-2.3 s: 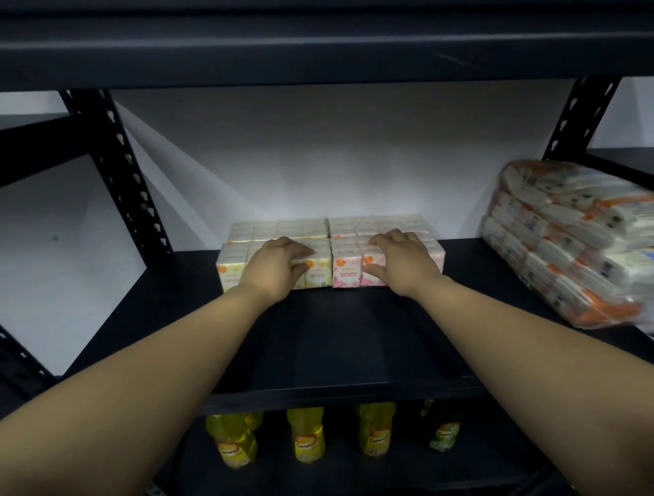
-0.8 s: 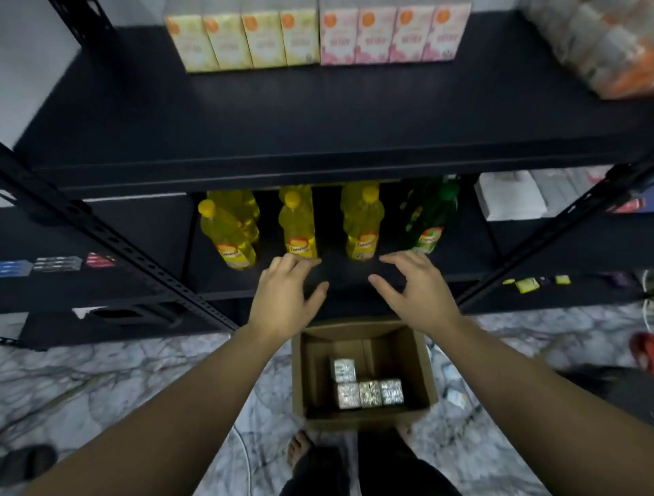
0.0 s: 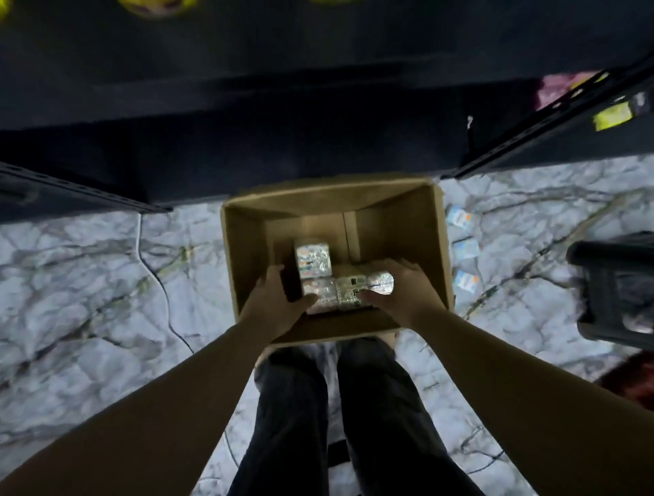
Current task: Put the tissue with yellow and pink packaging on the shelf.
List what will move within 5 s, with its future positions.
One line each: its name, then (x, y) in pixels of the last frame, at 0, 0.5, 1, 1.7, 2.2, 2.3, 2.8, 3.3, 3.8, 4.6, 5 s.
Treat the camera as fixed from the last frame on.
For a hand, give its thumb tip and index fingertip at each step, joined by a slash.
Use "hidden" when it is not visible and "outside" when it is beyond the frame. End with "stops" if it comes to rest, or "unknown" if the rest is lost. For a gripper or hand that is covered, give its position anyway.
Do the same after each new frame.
pink tissue multipack: (320, 295) (319, 294) (301, 279) (293, 285) (206, 298) (57, 300) hidden hidden hidden hidden hidden
yellow tissue multipack: (352, 291) (351, 291) (344, 268) (349, 273) (393, 250) (428, 209) hidden hidden hidden hidden hidden
left hand: (314, 297)/(282, 268) (328, 297)/(300, 283) (293, 284)/(289, 270) (313, 306)/(275, 265) (225, 343)/(154, 232) (110, 372)/outside unknown
right hand: (361, 296)/(371, 269) (345, 303)/(354, 264) (341, 277)/(334, 249) (348, 302)/(357, 257) (386, 327)/(417, 177) (425, 308)/(502, 55) unknown

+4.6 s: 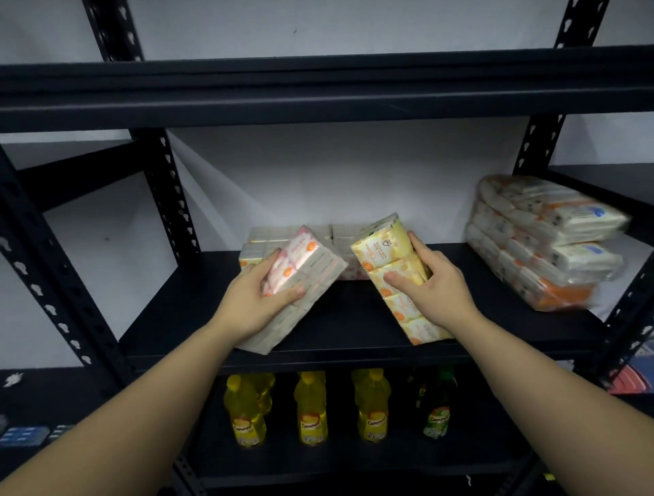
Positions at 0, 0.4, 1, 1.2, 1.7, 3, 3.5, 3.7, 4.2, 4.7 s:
pink tissue multipack: (291, 289) (287, 310) (277, 316) (269, 318) (266, 319) (259, 315) (261, 301) (263, 298) (267, 309) (268, 309)
yellow tissue multipack: (403, 279) (410, 304) (410, 303) (409, 307) stops
left hand: (305, 288)/(283, 248) (312, 315)/(296, 272) (302, 297)/(282, 277) (289, 285)/(277, 271) (300, 278)/(311, 265) (245, 296)/(226, 283) (240, 295)/(223, 276) (241, 300)/(224, 271) (255, 324)/(234, 288) (294, 313)/(285, 275)
right hand: (387, 274)/(412, 230) (374, 305)/(385, 262) (340, 296)/(350, 276) (304, 303)/(320, 288) (255, 321)/(308, 288) (288, 319)/(313, 291) (301, 296)/(324, 282) (305, 300)/(329, 274) (311, 317)/(328, 293) (380, 302)/(386, 284)

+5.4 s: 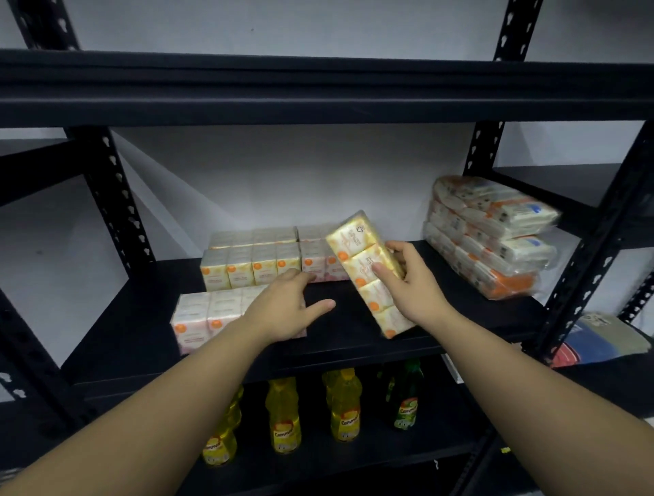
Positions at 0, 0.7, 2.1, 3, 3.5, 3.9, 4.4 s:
pink tissue multipack: (237, 317) (237, 317) (237, 317) (237, 317) (237, 317) (237, 317) (250, 329)
yellow tissue multipack: (374, 274) (392, 275) (367, 293) (257, 288) (247, 286) (238, 288) (240, 288)
left hand: (332, 300)/(314, 272) (383, 283)/(378, 248) (281, 316)/(267, 291) (252, 325)/(244, 298) (252, 324)/(246, 297) (255, 325)/(245, 298) (307, 324)/(288, 296)
right hand: (373, 265)/(383, 245) (402, 282)/(434, 227) (371, 301)/(378, 272) (297, 296)/(300, 265) (286, 290)/(301, 272) (278, 291)/(292, 273) (333, 295)/(335, 294)

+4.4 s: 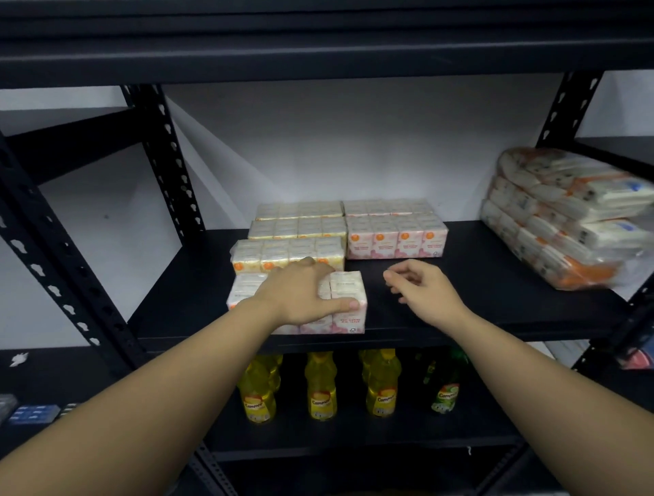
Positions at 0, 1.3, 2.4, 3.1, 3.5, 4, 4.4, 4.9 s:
pink tissue multipack: (298, 302) (406, 262) (429, 286) (422, 288) (412, 268) (405, 259) stops
left hand: (356, 301)/(334, 271) (401, 248)/(377, 202) (425, 295)/(412, 260) (330, 263)/(323, 233) (323, 265)/(326, 239) (323, 263)/(325, 241) (323, 261)/(325, 239) (331, 282)/(329, 247)
right hand: (383, 273)/(384, 272) (425, 284)/(426, 244) (470, 292)/(476, 244) (403, 301)/(408, 254) (391, 282)/(397, 241) (381, 269)/(388, 233) (380, 269)/(386, 232) (381, 277)/(390, 241)

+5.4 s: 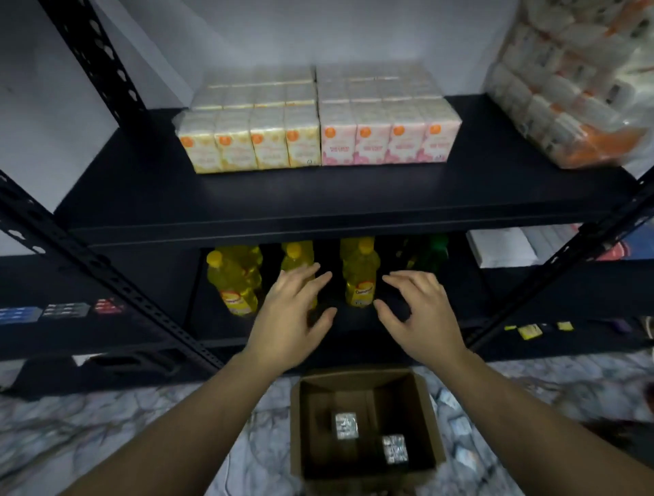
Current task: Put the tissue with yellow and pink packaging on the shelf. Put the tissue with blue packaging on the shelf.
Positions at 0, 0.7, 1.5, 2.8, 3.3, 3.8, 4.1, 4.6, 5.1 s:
blue tissue multipack: (346, 425) (346, 425) (349, 425) (326, 341) (306, 208) (297, 124) (293, 126) (249, 130) (236, 186)
blue tissue multipack: (394, 448) (394, 448) (386, 441) (402, 347) (418, 210) (406, 109) (400, 115) (417, 125) (403, 128)
left hand: (333, 305)/(327, 269) (350, 427)/(340, 405) (348, 441)/(350, 411) (332, 353)/(310, 310) (296, 189)/(268, 133) (278, 65)/(261, 8) (264, 57)/(266, 18) (231, 121)/(194, 41) (203, 204)/(155, 151)
right hand: (379, 298)/(385, 276) (388, 428)/(398, 418) (382, 457)/(390, 432) (398, 348)/(416, 314) (412, 176)/(441, 123) (408, 42)/(422, 11) (399, 60)/(412, 32) (420, 140)/(452, 56) (397, 145)/(440, 52)

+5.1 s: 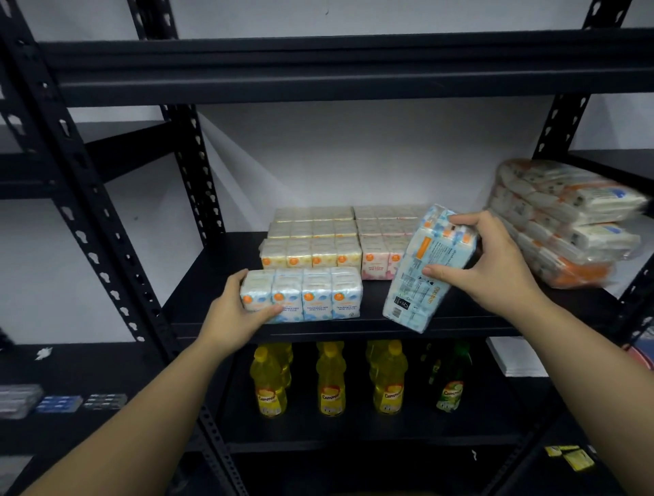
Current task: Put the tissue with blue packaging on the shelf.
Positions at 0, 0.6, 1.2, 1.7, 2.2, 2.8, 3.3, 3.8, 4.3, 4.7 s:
blue tissue multipack: (430, 268) (446, 275) (469, 279) (449, 293) (451, 281) (477, 296) (505, 308) (518, 317) (486, 310) (436, 291)
left hand: (281, 308)/(250, 269) (385, 296)/(368, 252) (450, 303)/(434, 250) (439, 284)/(414, 251) (420, 277)/(393, 247) (463, 299)/(441, 272) (474, 301)/(488, 304) (487, 310)/(501, 263) (473, 316)/(468, 274) (416, 296)/(404, 258)
right hand: (426, 275)/(449, 225) (453, 283)/(475, 218) (503, 272)/(512, 243) (490, 277)/(488, 282) (486, 279)/(499, 255) (514, 293)/(534, 304) (485, 301)/(498, 294) (520, 333)/(526, 299) (521, 334)/(500, 288) (466, 298)/(455, 272)

